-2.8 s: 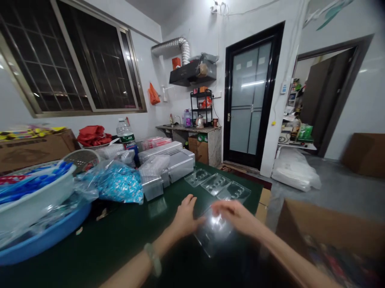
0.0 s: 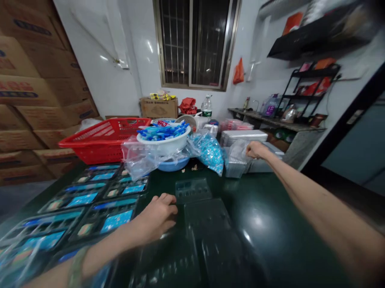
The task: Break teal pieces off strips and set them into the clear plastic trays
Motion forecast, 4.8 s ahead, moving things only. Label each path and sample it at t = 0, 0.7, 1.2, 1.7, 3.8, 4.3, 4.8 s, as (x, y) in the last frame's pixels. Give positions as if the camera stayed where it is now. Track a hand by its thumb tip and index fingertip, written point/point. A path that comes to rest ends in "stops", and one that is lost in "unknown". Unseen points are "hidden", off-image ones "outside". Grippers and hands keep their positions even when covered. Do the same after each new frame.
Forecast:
small stack of clear plastic trays: (241, 150) (239, 148) (246, 144) (245, 147) (242, 145) stops
right hand: (246, 152)/(248, 153) (247, 150)/(248, 154) (260, 143)/(261, 148) (258, 152)/(257, 155) unknown

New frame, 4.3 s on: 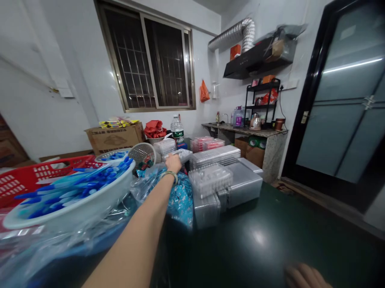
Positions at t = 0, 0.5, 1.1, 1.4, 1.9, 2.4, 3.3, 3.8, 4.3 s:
stack of clear plastic trays: (182, 156) (172, 153) (246, 233) hidden hidden hidden outside outside outside
second stack of clear plastic trays: hidden hidden hidden hidden hidden hidden (184, 267) (205, 160) (208, 172)
left hand: (180, 160)/(177, 157) (182, 156)/(180, 151) (209, 286)/outside unknown

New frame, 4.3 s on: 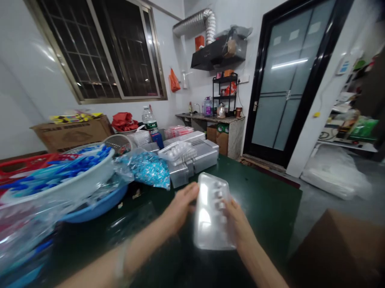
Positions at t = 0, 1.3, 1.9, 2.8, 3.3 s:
stack of clear plastic trays: (212, 212) outside outside outside outside
clear plastic tray: hidden hidden hidden (205, 191) (181, 210)
left hand: (197, 181)/(202, 182) outside outside/(77, 281) outside outside/(99, 279)

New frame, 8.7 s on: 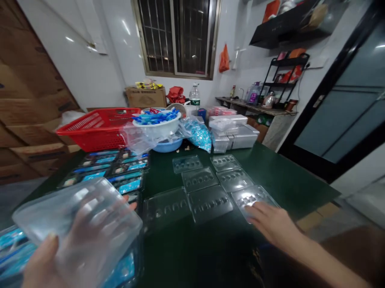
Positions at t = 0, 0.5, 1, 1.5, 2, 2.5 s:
stack of clear plastic trays: hidden (166, 227) (163, 219) (61, 244) (72, 238) (108, 230)
clear plastic tray: hidden hidden hidden (150, 166) (159, 180) (156, 183)
right hand: (253, 217)/(246, 212) (157, 274)/(163, 277) (166, 249)/(172, 252) (160, 180)/(160, 183) (168, 186)/(168, 187) (139, 210)/(144, 210)

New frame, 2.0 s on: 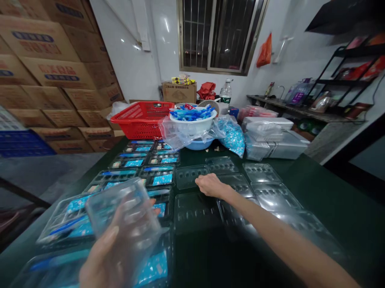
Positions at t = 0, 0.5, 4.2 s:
stack of clear plastic trays: (125, 224) (153, 224) hidden
left hand: (113, 221)/(130, 198) (151, 216)/(153, 197) unknown
right hand: (200, 185)/(199, 186) (181, 210)/(182, 209) (199, 171)/(196, 171)

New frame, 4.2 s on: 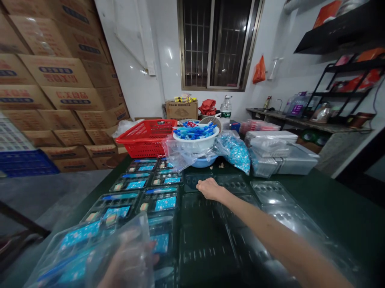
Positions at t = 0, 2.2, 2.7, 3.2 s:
stack of clear plastic trays: hidden hidden (300, 248) (310, 265)
clear plastic tray: (197, 182) (210, 182) stops
clear plastic tray: hidden (315, 189) (356, 198) (356, 198)
right hand: (205, 192)/(202, 192) (338, 205)/(327, 203) (314, 286)/(304, 287) (321, 287)/outside

